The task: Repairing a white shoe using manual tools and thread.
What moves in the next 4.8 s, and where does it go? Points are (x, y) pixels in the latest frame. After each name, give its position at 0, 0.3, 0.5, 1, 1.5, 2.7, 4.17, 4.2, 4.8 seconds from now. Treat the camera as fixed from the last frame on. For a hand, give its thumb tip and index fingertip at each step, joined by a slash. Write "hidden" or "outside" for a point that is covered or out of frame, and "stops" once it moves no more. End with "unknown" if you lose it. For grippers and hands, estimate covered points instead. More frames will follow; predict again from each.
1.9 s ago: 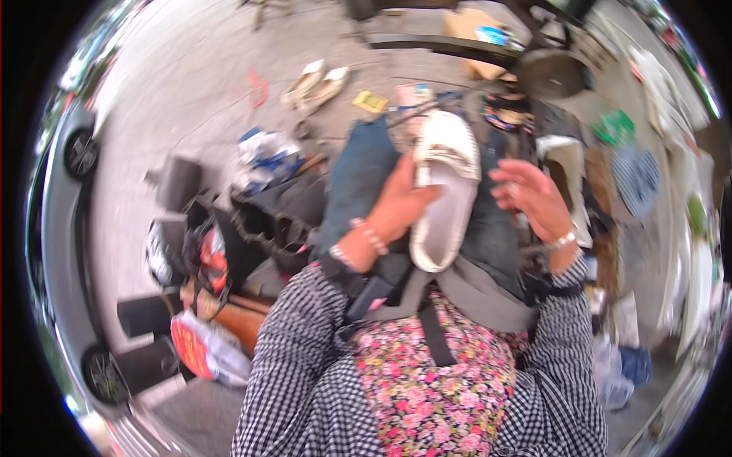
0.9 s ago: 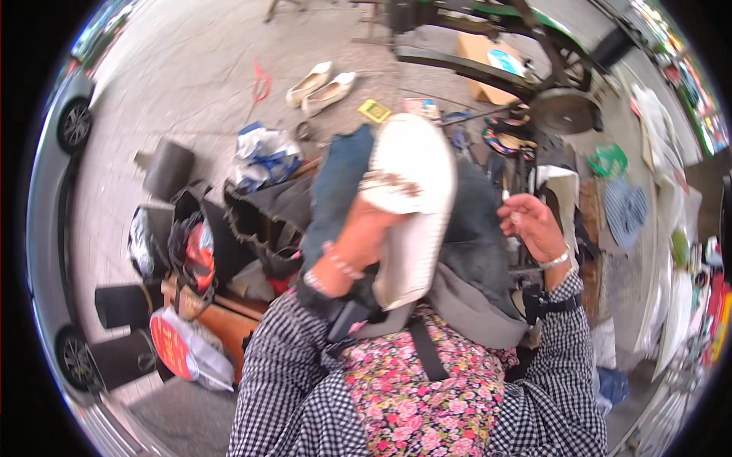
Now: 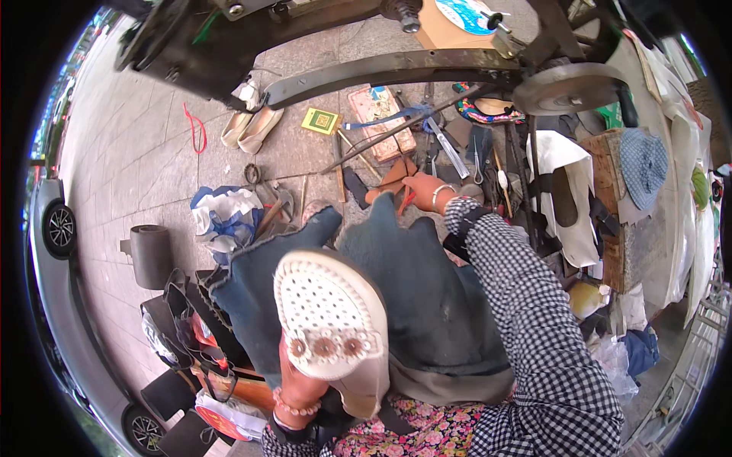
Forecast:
white perforated loafer with brown flowers: (337, 331) (341, 341) (343, 337) (346, 314) (382, 301) (386, 336) stops
black-framed eyeglasses: hidden hidden hidden (420, 164) (515, 220) outside hidden hidden hidden
left hand: (331, 345)/(312, 311) (347, 365)/(310, 319) (345, 357)/(313, 312) (339, 332)/(327, 280) (376, 318)/(364, 265) outside unknown
right hand: (413, 198)/(407, 187) (405, 194)/(404, 180) (410, 182)/(409, 172) (441, 180)/(444, 171) (543, 261)/(548, 244) outside unknown

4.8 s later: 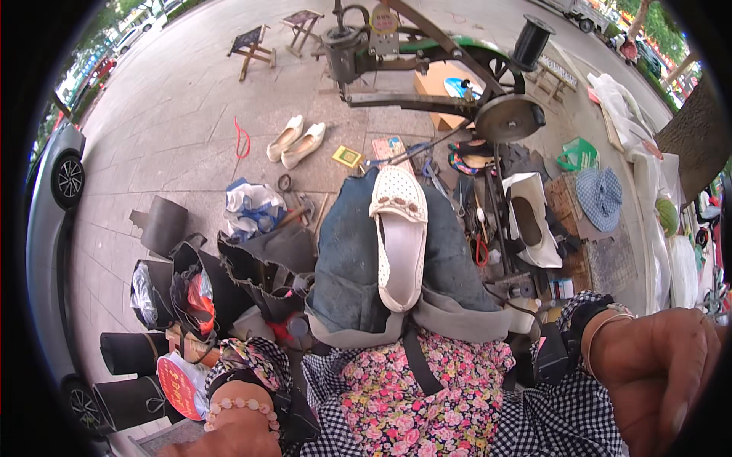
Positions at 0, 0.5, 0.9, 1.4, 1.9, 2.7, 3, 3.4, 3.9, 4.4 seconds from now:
white perforated loafer with brown flowers: (399, 236) (399, 236) (399, 236) (402, 236) (401, 218) (407, 221) (404, 220) (403, 221) (408, 219) (410, 219)

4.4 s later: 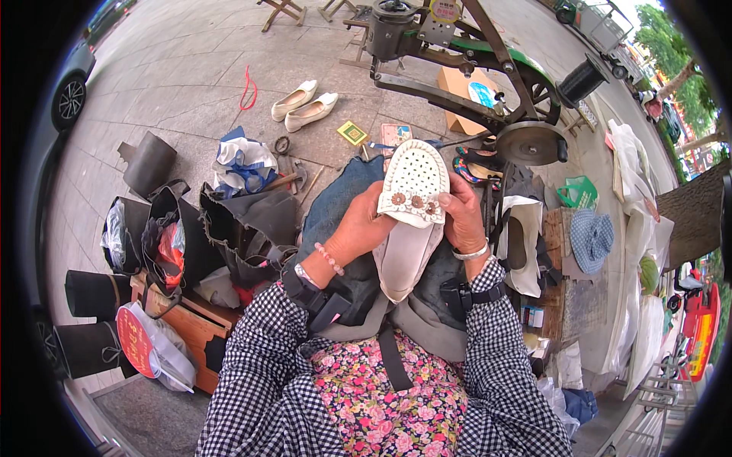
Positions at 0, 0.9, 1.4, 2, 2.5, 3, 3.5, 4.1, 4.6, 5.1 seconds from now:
left hand: (401, 212)/(401, 187) (405, 214)/(402, 187) (413, 238)/(406, 186) (399, 206)/(407, 185) (399, 207)/(402, 186) (395, 205)/(400, 190) (387, 203)/(393, 183) (383, 200)/(390, 188) stops
right hand: (440, 195)/(435, 171) (443, 196)/(440, 167) (447, 195)/(441, 171) (447, 194)/(439, 171) (448, 194)/(440, 171) (448, 196)/(442, 170) (459, 192)/(448, 175) (456, 194)/(446, 176) stops

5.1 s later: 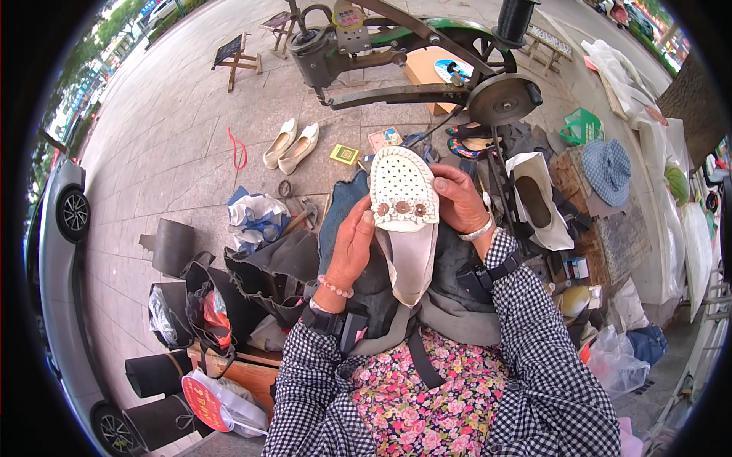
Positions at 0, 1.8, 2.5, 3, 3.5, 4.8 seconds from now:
left hand: (369, 212)/(375, 194) (369, 213)/(373, 195) (371, 214)/(364, 184) (377, 214)/(375, 186) (373, 214)/(372, 186) (367, 211)/(368, 187)

